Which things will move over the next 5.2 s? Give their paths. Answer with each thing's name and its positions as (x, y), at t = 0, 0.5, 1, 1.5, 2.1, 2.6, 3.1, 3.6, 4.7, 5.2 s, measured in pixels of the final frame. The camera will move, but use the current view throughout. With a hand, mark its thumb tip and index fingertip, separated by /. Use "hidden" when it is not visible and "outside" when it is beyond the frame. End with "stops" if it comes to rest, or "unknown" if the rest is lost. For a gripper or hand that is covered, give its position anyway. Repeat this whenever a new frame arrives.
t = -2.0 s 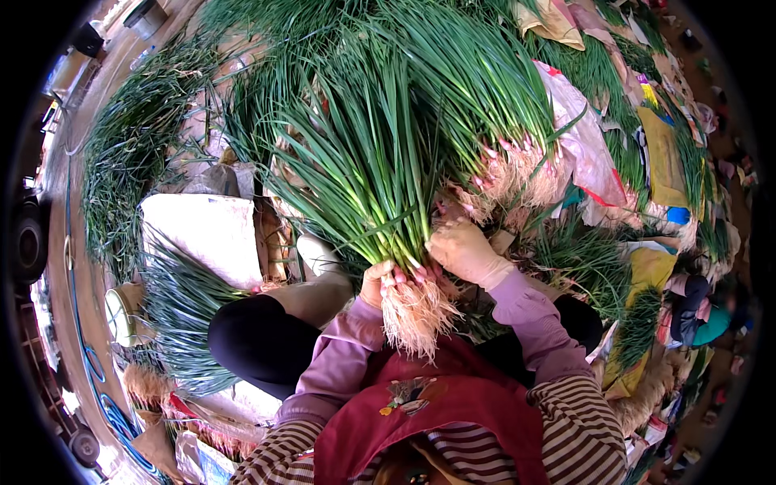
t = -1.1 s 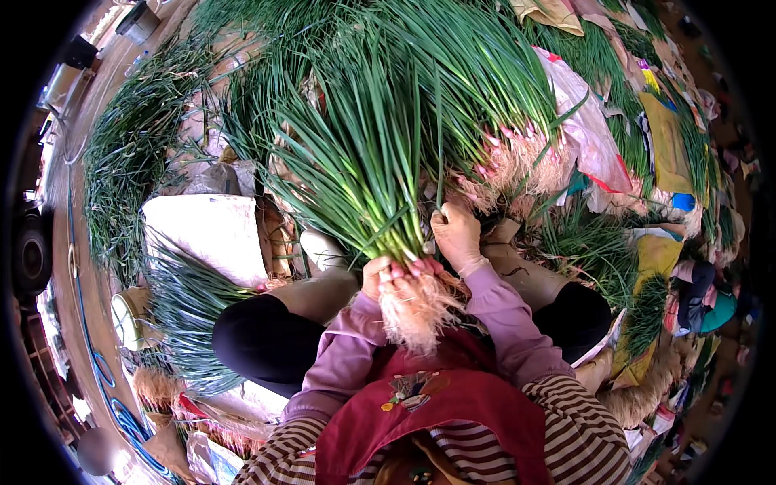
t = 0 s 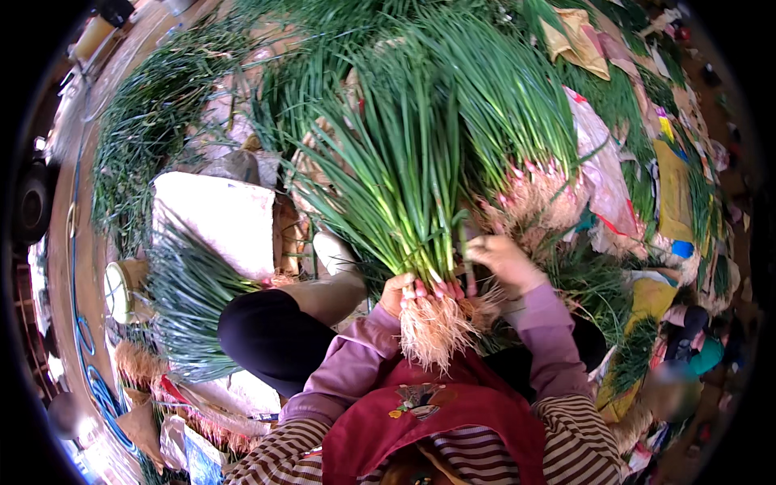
large bunch of green garlic: (406, 212) (401, 207) (407, 205) (408, 206) (403, 214) (415, 204) (406, 205) (415, 201) (414, 202) (422, 205)
left hand: (406, 275)/(424, 290) (398, 278)/(409, 299) (403, 275)/(421, 294) (398, 283)/(411, 297) (400, 281)/(416, 292) (397, 278)/(412, 294) (384, 268)/(401, 270) (399, 264)/(426, 266) (398, 276)/(409, 293) (400, 275)/(415, 289)
right hand: (469, 252)/(467, 255) (500, 265)/(506, 265) (490, 171)/(496, 171) (480, 250)/(484, 256) (493, 164)/(494, 173) (457, 262)/(458, 261) (505, 187)/(503, 186) (500, 151)/(503, 160) (511, 165)/(512, 167) (475, 249)/(479, 258)

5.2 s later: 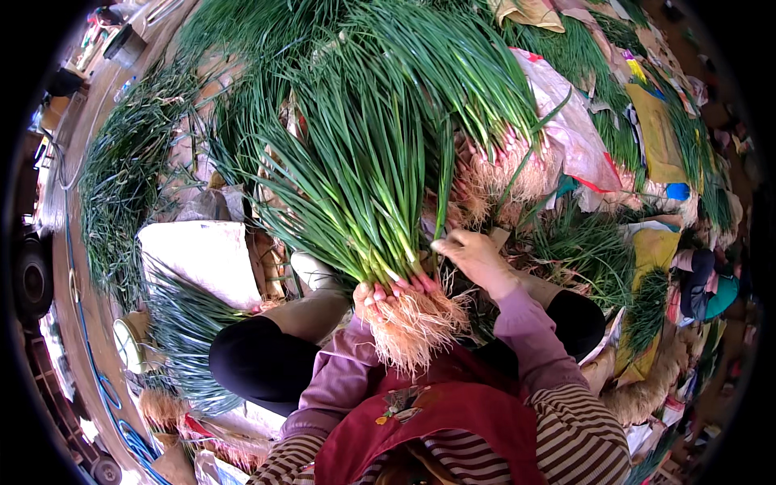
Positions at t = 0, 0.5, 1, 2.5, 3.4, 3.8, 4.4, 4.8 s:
large bunch of green garlic: (370, 212) (359, 216) (354, 214) (365, 222) (380, 221) (384, 222) (336, 237) (347, 229)
left hand: (363, 286)/(379, 299) (347, 297)/(376, 277) (350, 296)/(363, 307) (369, 290)/(385, 301) (377, 289)/(384, 305) (377, 290)/(387, 306) (342, 317)/(371, 308) (345, 293)/(377, 270)
right hand: (437, 245)/(445, 252) (443, 234)/(449, 238) (461, 164)/(468, 168) (483, 174)/(484, 178) (439, 236)/(439, 245) (437, 264)/(431, 267) (459, 308)/(462, 306) (468, 164)/(474, 164)

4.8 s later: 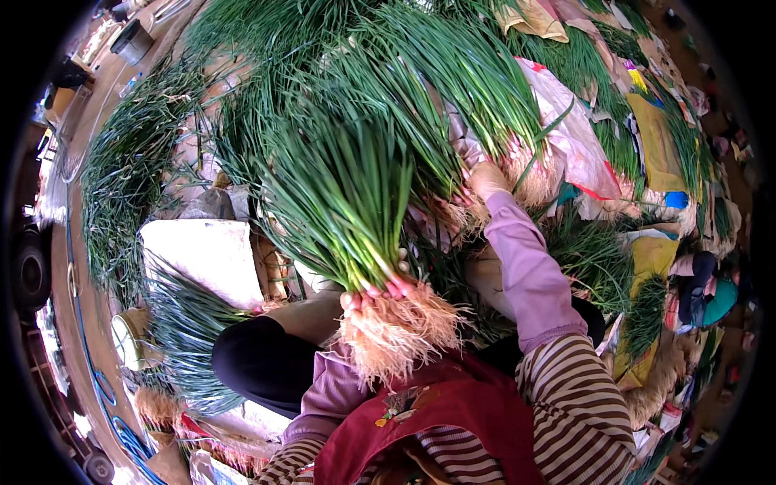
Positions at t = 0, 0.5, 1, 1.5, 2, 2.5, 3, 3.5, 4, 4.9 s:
large bunch of green garlic: (354, 230) (353, 223) (359, 219) (367, 224) (367, 220) (355, 225) (355, 218) (391, 169) (273, 206) (246, 253)
left hand: (351, 294)/(383, 271) (366, 299)/(393, 283) (359, 294)/(376, 307) (361, 289)/(374, 305) (366, 289)/(373, 299) (354, 298)/(362, 306) (358, 277)/(395, 275) (436, 191)/(461, 176) (276, 288)/(305, 261) (244, 318)/(263, 294)
right hand: (470, 171)/(476, 171) (460, 171)/(469, 174) (533, 135)/(534, 130) (442, 246)/(441, 251) (449, 274)/(456, 275) (414, 275)/(410, 276) (466, 278)/(467, 269) (483, 298)/(470, 304) (510, 297)/(511, 280) (276, 307)/(268, 288)

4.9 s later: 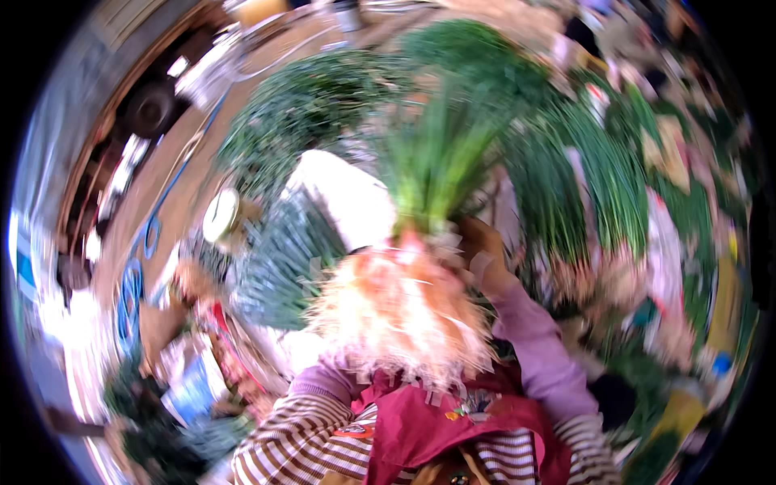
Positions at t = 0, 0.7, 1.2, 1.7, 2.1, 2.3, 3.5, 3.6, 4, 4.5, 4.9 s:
large bunch of green garlic: (424, 206) (344, 87) (395, 169) stops
small bunch of green garlic: hidden hidden hidden hidden hidden hidden hidden hidden hidden (461, 223) (445, 244)
left hand: (409, 237)/(432, 233) (325, 106)/(341, 104) (410, 193)/(414, 197) (367, 173)/(358, 177) (521, 291)/(519, 287) (523, 303)/(522, 298) (404, 202)/(404, 204) (394, 200)/(392, 203) (375, 195)/(382, 199) (454, 228)/(456, 216) (471, 269)/(473, 280)
right hand: (454, 238)/(454, 224) (524, 347)/(528, 344) (536, 346)/(540, 346) (546, 304)/(544, 307) (565, 293)/(561, 303) (576, 296)/(574, 290) (524, 287)/(522, 285) (527, 296)/(525, 294) (534, 292)/(534, 291) (496, 271)/(500, 277) (482, 286)/(485, 296)

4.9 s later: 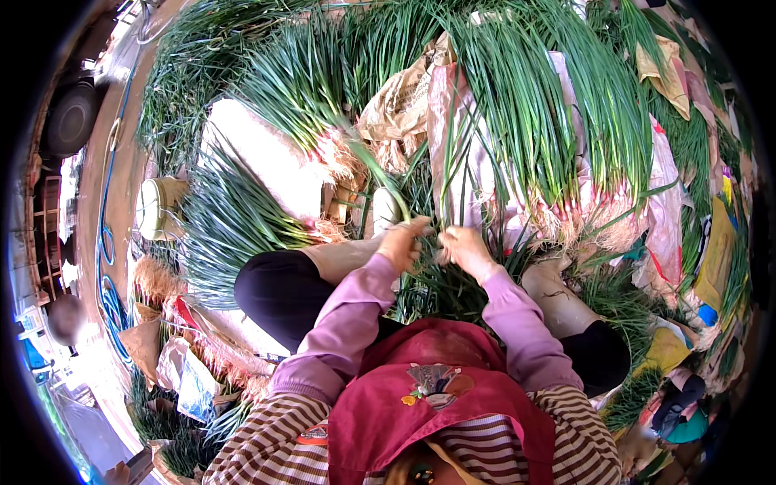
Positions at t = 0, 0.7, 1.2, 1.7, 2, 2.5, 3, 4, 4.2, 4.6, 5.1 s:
small bunch of green garlic: (388, 188) (425, 179) (422, 176) (440, 181) (448, 181) (456, 185) (465, 187) (457, 196) (456, 191) (417, 181) (421, 178)
left hand: (425, 218)/(430, 229) (434, 235)/(440, 232) (437, 226)/(440, 219) (462, 241)/(461, 236) (463, 237)/(464, 248) (473, 245)/(476, 247) (473, 249)/(475, 254) (480, 262)/(480, 268) (473, 256)/(474, 256) (438, 230)/(438, 229) (455, 228)/(453, 221)
right hand: (441, 236)/(447, 246) (476, 290)/(480, 289) (461, 273)/(462, 270) (494, 198)/(499, 204) (471, 223)/(470, 233) (523, 238)/(529, 242) (473, 218)/(471, 224) (482, 248)/(482, 254) (475, 241)/(484, 247) (467, 286)/(471, 286) (493, 163)/(494, 165)

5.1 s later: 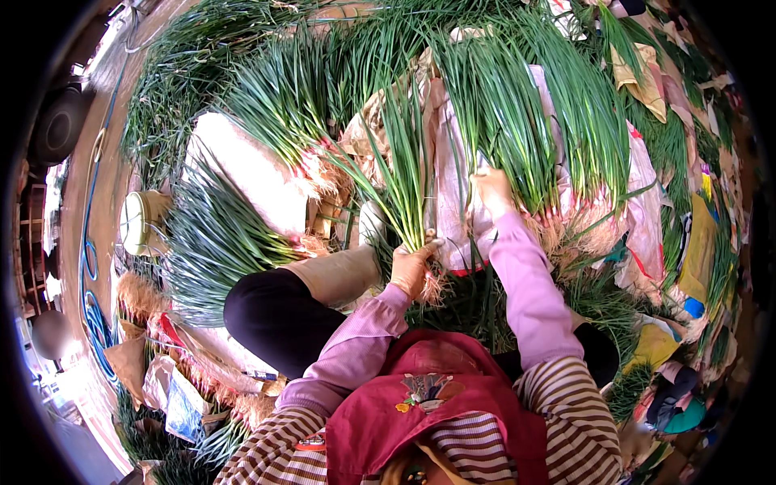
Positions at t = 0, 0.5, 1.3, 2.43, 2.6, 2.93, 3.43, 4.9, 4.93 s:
small bunch of green garlic: (403, 194) (410, 204) (409, 202) (408, 201) (412, 202) (419, 207) (416, 205) stops
left hand: (437, 241)/(435, 234) (438, 245)/(438, 244) (437, 245)/(438, 245) (444, 248)/(444, 248) (446, 251)/(446, 252) (448, 259)/(445, 255) (452, 252)/(447, 246) (450, 255)/(447, 260) (453, 255)/(449, 259)
right hand: (470, 177)/(471, 179) (441, 231)/(442, 239) (440, 220)/(439, 227) (452, 233)/(451, 237) (462, 227)/(457, 234) (455, 264)/(457, 263) (518, 209)/(523, 214) (481, 237)/(489, 242) (491, 225)/(498, 227)

